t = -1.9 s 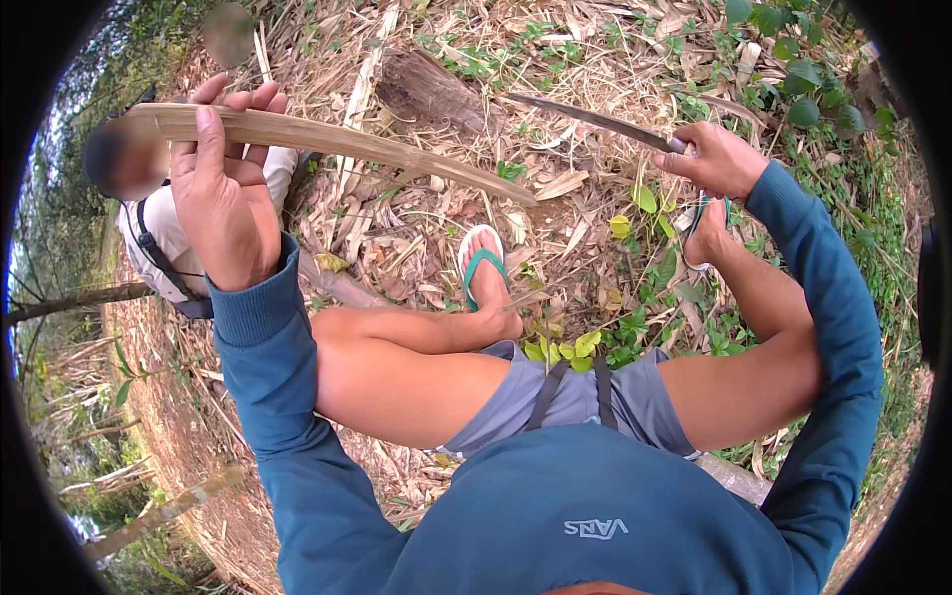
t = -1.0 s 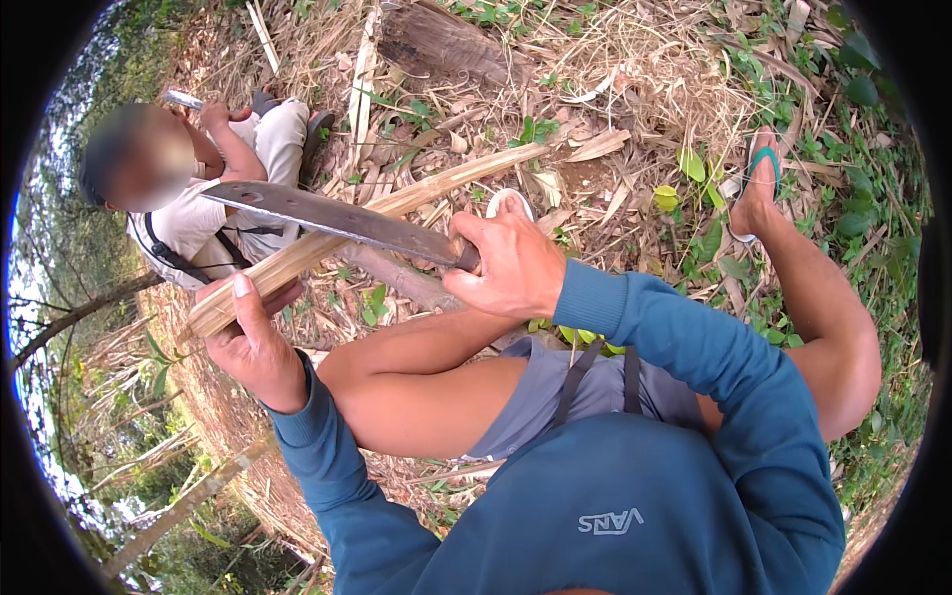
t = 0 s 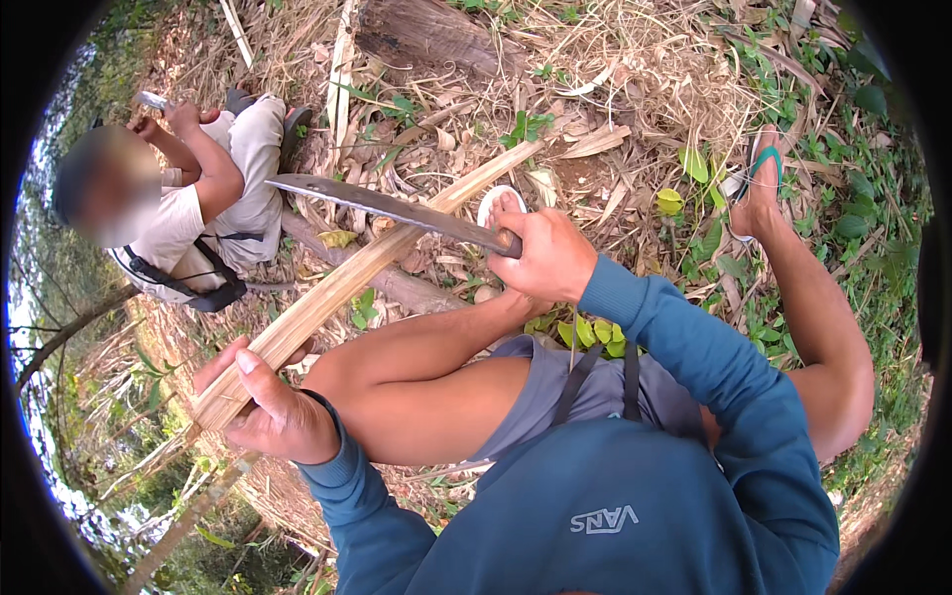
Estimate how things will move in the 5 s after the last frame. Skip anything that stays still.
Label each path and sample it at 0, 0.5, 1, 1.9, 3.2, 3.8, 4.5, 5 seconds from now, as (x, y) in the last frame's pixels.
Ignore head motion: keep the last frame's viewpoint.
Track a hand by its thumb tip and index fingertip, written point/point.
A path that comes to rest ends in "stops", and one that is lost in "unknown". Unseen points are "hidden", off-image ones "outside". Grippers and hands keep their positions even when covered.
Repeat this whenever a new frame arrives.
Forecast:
split bamboo strip: (375, 256) (377, 252) (369, 254) (358, 264) (364, 259) (340, 279) (364, 249) (377, 237)
machete with wooden handle: (405, 211) (423, 200) (444, 187) (360, 244) (373, 236) (436, 177) (348, 267) (369, 251)
left hand: (237, 352)/(231, 344) (234, 351)/(228, 341) (232, 349)/(231, 337) (240, 340)/(237, 323) (247, 331)/(234, 316) (263, 329)/(246, 320) (236, 338)/(230, 312) (247, 329)/(240, 306)
right hand: (497, 267)/(501, 247) (506, 248)/(512, 229) (520, 231)/(528, 224) (477, 282)/(486, 261) (495, 267)/(505, 251) (519, 231)/(526, 222) (481, 296)/(490, 271) (493, 277)/(496, 257)

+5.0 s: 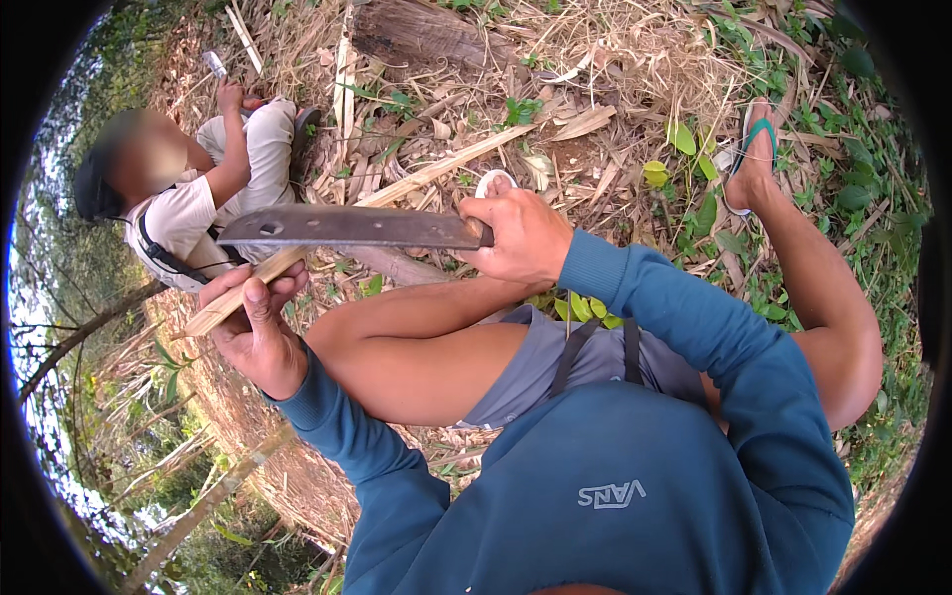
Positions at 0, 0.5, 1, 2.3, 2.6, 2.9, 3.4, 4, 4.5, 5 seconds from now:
split bamboo strip: (363, 205) (350, 215) (352, 211) (361, 196) (358, 197) (355, 202) (354, 195) (352, 191) (340, 205) (343, 237)
machete with wooden handle: (363, 226) (419, 169) (425, 172) (459, 127) (469, 133) (447, 157) (487, 139) (535, 135) (529, 142) (552, 149)
left hand: (249, 282)/(245, 265) (241, 284)/(236, 266) (239, 290)/(235, 269) (248, 273)/(242, 251) (245, 274)/(238, 252) (242, 282)/(235, 257) (242, 257)/(239, 239) (246, 247)/(245, 228) (235, 264)/(238, 247) (244, 309)/(238, 291)
right hand: (477, 247)/(480, 230) (499, 208)/(506, 197) (503, 211)/(518, 203) (520, 176)/(535, 174) (517, 183)/(532, 181) (520, 198)/(531, 192) (540, 182)/(553, 178) (575, 172)/(585, 172) (578, 175)/(591, 174) (586, 183)/(603, 183)

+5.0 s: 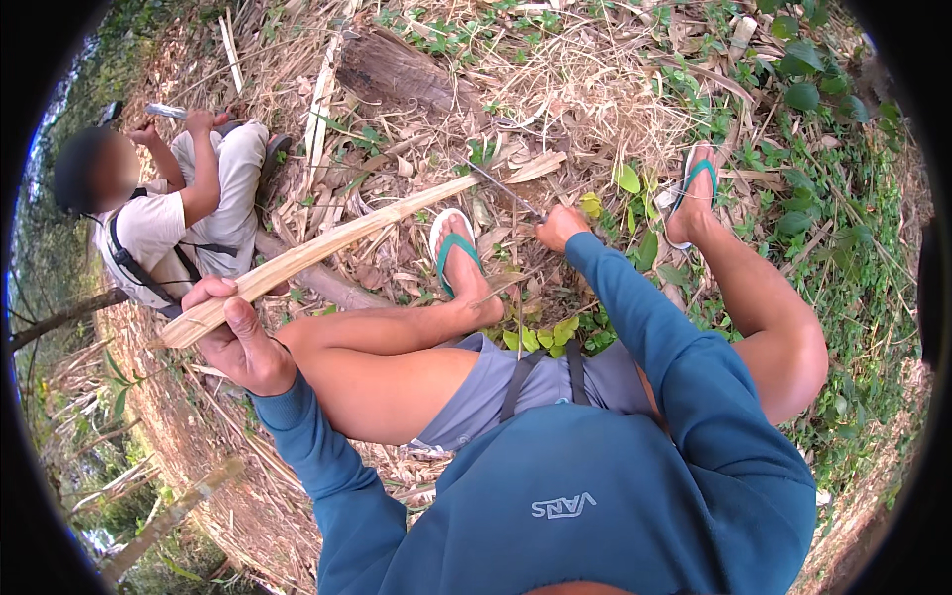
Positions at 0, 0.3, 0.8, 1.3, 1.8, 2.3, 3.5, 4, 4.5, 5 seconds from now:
split bamboo strip: (321, 245) (314, 248) (291, 247) (310, 248) (318, 239) (340, 225) (328, 246) (335, 241) (335, 231) (323, 234)
machete with wooden handle: (506, 189) (470, 184) (426, 139) (354, 231) (367, 213) (330, 250) (374, 205) (355, 222) (375, 202) (382, 200)
left hand: (224, 301)/(218, 286) (228, 291)/(228, 275) (226, 270)/(226, 265) (234, 284)/(232, 274) (228, 287)/(227, 277) (233, 292)/(229, 278) (263, 302)/(245, 284) (258, 291)/(237, 286) (243, 282)/(233, 271) (234, 278)/(229, 272)
right hand: (536, 221)/(552, 222) (518, 220)/(534, 217) (460, 211)/(487, 215) (439, 269)/(449, 254) (448, 255)/(451, 245) (442, 269)/(446, 256) (454, 249)/(462, 242) (447, 261)/(452, 249) (454, 246)/(457, 240) (449, 248)/(456, 240)

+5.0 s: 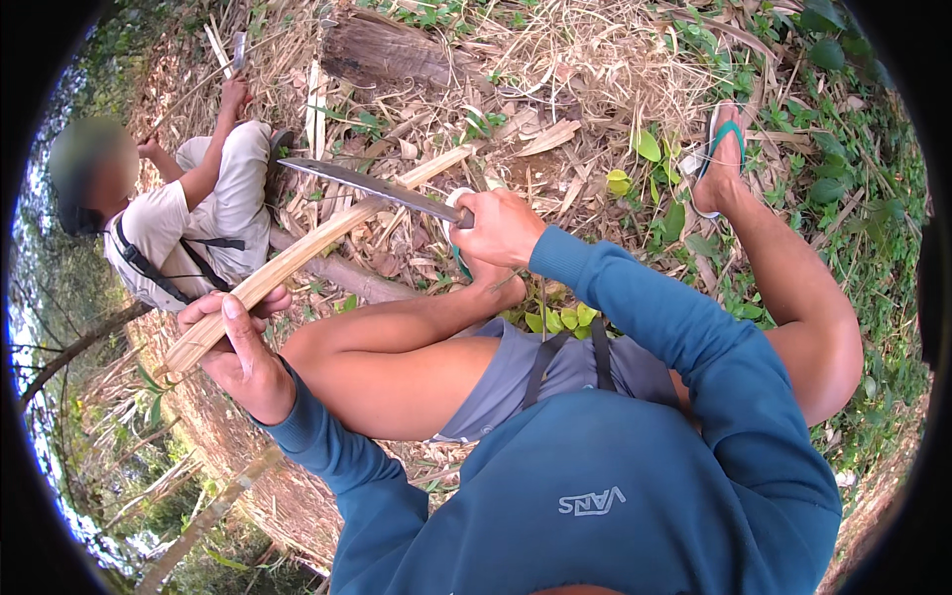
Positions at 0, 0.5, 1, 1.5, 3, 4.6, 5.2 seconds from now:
machete with wooden handle: (384, 189) (372, 199) (406, 167) (390, 188) (492, 150) (377, 190) (387, 188)
left hand: (228, 301)/(224, 293) (235, 301)/(229, 297) (235, 292)/(229, 287) (233, 313)/(228, 307) (208, 312)/(208, 292) (218, 304)/(228, 282) (218, 308)/(225, 285)
right hand: (459, 235)/(467, 224) (458, 232)/(467, 220) (473, 209)/(478, 201) (469, 220)/(483, 217) (520, 193)/(539, 199) (451, 237)/(462, 230) (457, 227)/(465, 216)

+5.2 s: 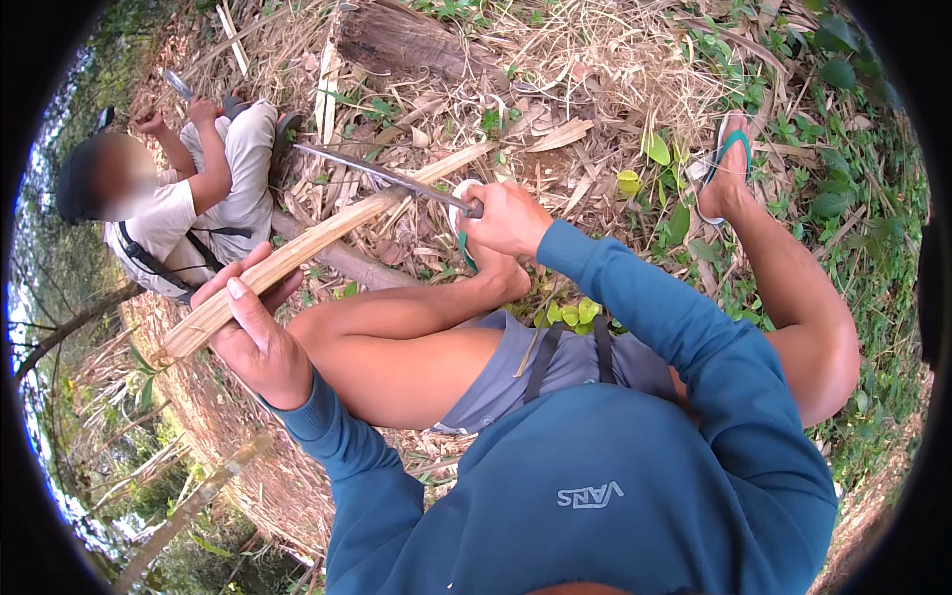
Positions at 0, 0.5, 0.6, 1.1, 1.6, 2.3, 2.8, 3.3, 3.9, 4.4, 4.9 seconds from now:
split bamboo strip: (324, 234) (319, 238) (326, 233) (324, 235) (327, 235) (329, 234) (330, 221) (329, 226) (332, 212) (325, 230) (326, 223)
machete with wooden handle: (396, 177) (393, 182) (373, 194) (429, 157) (405, 176) (408, 174) (456, 145) (443, 156) (483, 142) (448, 166) (511, 146)
left hand: (223, 288)/(230, 266) (227, 286)/(231, 266) (227, 286)/(233, 265) (227, 288)/(230, 267) (225, 290)/(231, 270) (220, 295)/(226, 275) (220, 274)/(226, 254) (219, 282)/(227, 261) (216, 266)/(224, 248) (207, 297)/(217, 277) (203, 287)/(211, 269)
right hand: (465, 219)/(473, 209) (467, 227)/(474, 217) (466, 235)/(469, 221) (486, 202)/(502, 205) (475, 217)/(491, 212) (481, 215)/(493, 211) (504, 196)/(515, 194) (503, 200)/(517, 197) (528, 187)/(538, 188) (510, 205)/(518, 200) (543, 186)/(557, 191)

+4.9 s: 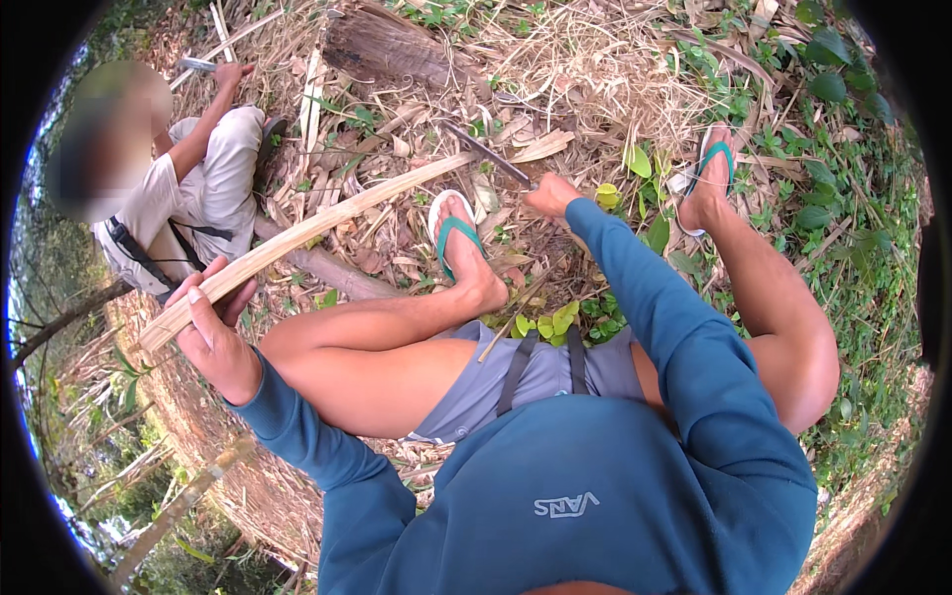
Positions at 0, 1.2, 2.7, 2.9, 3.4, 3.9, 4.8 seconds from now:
split bamboo strip: (306, 231) (300, 260) (321, 253) (322, 247) (324, 246) (322, 244) (325, 236)
machete with wooden handle: (494, 156) (335, 238) (382, 191) (365, 210) (359, 214) (390, 188) (385, 186)
left hand: (187, 291)/(195, 273) (235, 305)/(230, 291) (247, 306)/(236, 294) (246, 301)/(237, 291) (249, 297)/(236, 286) (241, 300)/(232, 286) (228, 304)/(230, 285)
right hand: (524, 197)/(538, 202) (421, 272)/(439, 258) (459, 236)/(463, 227) (450, 251)/(454, 242) (447, 244)/(454, 236) (456, 229)/(464, 223) (458, 230)/(468, 222)

